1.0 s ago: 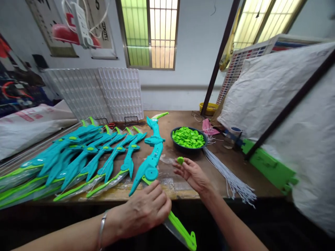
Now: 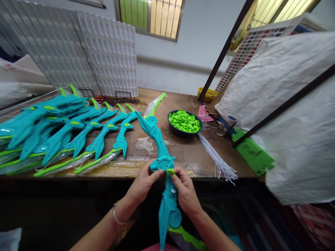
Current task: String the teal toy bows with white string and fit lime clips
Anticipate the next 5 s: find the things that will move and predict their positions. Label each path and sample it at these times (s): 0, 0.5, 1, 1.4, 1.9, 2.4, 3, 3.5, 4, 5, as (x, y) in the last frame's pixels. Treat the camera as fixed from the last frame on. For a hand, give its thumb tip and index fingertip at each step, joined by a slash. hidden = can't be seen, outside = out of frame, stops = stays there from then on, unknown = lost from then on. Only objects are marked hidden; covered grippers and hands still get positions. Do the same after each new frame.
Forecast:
teal toy bow with lime limbs: (163, 164) (158, 155) (163, 172) (159, 198) (157, 198) (159, 197) (161, 195) (154, 194) (123, 168) (141, 165)
small lime clip: (171, 171) (178, 173) (168, 191) (161, 201) (158, 200) (161, 195) (157, 193) (154, 190) hidden hidden
left hand: (165, 168)/(166, 161) (154, 159)/(157, 152) (163, 172)/(162, 173) (158, 199)/(155, 196) (155, 200)/(155, 195) (158, 203)/(158, 193) (158, 199)/(159, 192) (156, 194)/(156, 181) (107, 161)/(139, 150) (139, 169)/(147, 148)
right hand: (171, 174)/(171, 175) (185, 176)/(178, 174) (176, 192)/(170, 191) (165, 197)/(161, 198) (161, 195)/(158, 195) (162, 194)/(161, 186) (159, 196)/(159, 188) (181, 196)/(177, 183) (192, 139)/(189, 139) unknown

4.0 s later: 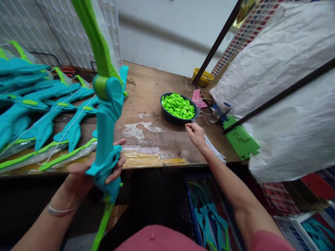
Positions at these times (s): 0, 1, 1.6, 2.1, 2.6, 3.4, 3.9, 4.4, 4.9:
teal toy bow with lime limbs: (105, 166) (129, 159) (144, 175) (150, 181) (149, 181) (152, 182) (151, 180) (154, 188) (143, 196)
small lime clip: hidden hidden (153, 176) (152, 187) (151, 186) (153, 185) (152, 184) (152, 192) (143, 201)
left hand: (76, 161)/(126, 141) (126, 166)/(137, 138) (142, 183)/(147, 168) (149, 189)/(154, 173) (147, 179)/(153, 166) (154, 192)/(153, 179) (155, 188)/(151, 185) (147, 183)/(152, 181) (139, 187)/(140, 179)

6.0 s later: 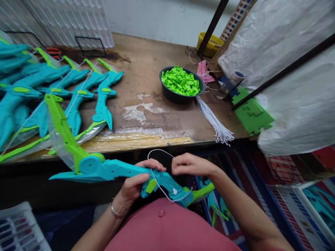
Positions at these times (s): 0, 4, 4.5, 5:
teal toy bow with lime limbs: (150, 183) (145, 224) (113, 209) (113, 205)
white string: (155, 174) (122, 171) (86, 200) (86, 197)
left hand: (148, 177)/(156, 167) (35, 201)/(103, 185) (53, 217)/(113, 193) (58, 210)/(117, 191)
right hand: (170, 178)/(172, 181) (138, 161)/(126, 166) (109, 189)/(85, 191) (109, 188)/(81, 190)

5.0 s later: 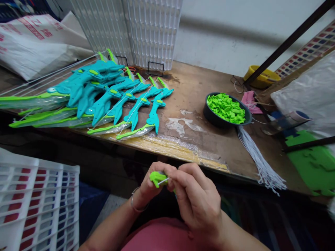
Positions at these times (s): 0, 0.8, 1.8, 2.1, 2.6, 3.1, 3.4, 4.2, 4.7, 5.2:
teal toy bow with lime limbs: (175, 197) (169, 193) (202, 218) (205, 217) (211, 216) (207, 215) (206, 215) (205, 216) (207, 218) (218, 225)
white string: (164, 181) (161, 179) (176, 158) (177, 162) (174, 159) (173, 163) (176, 162) (176, 161) (177, 162) (185, 168)
left hand: (150, 182)/(170, 187) (152, 173)/(168, 182) (168, 158)/(171, 148) (172, 155)/(170, 160) (173, 158)/(173, 163) (174, 156)/(169, 166) (175, 157)/(172, 165) (174, 156)/(169, 166) (178, 157)/(174, 165) (179, 158)/(172, 167)
right hand: (177, 182)/(165, 175) (173, 183)/(161, 177) (186, 153)/(180, 155) (184, 159)/(181, 163) (173, 159)/(178, 163) (178, 163)/(175, 165) (179, 161)/(177, 163) (181, 162)/(178, 165) (176, 163)/(174, 163) (195, 171)/(194, 177)

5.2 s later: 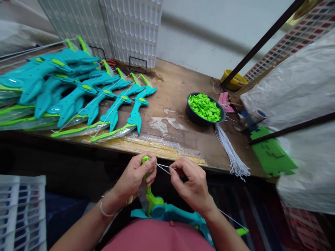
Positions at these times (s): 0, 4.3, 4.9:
right hand: (174, 169)/(173, 175) (180, 173)/(175, 174) (219, 161)/(204, 168)

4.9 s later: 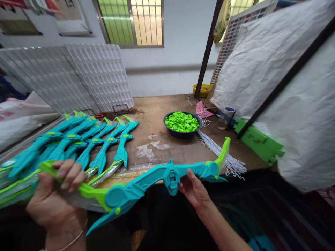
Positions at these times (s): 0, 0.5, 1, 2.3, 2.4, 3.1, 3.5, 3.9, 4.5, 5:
teal toy bow with lime limbs: (172, 177) (156, 175) hidden (172, 191) (173, 191) (168, 192) (170, 189) (173, 195) (177, 197) (174, 202)
small lime clip: hidden hidden hidden (179, 185) (179, 187) (169, 196) (171, 193) (174, 199) (177, 201) (174, 204)
left hand: (36, 169)/(52, 167) (144, 184)/(149, 172) unknown
right hand: (189, 169)/(183, 181) (172, 168)/(166, 175) (176, 145)/(175, 147) (180, 188)/(175, 181) (180, 191)/(176, 185) (176, 198)/(168, 201) (178, 197)/(170, 198) (176, 197)/(174, 185) (178, 199)/(177, 190) (175, 173)/(175, 171)

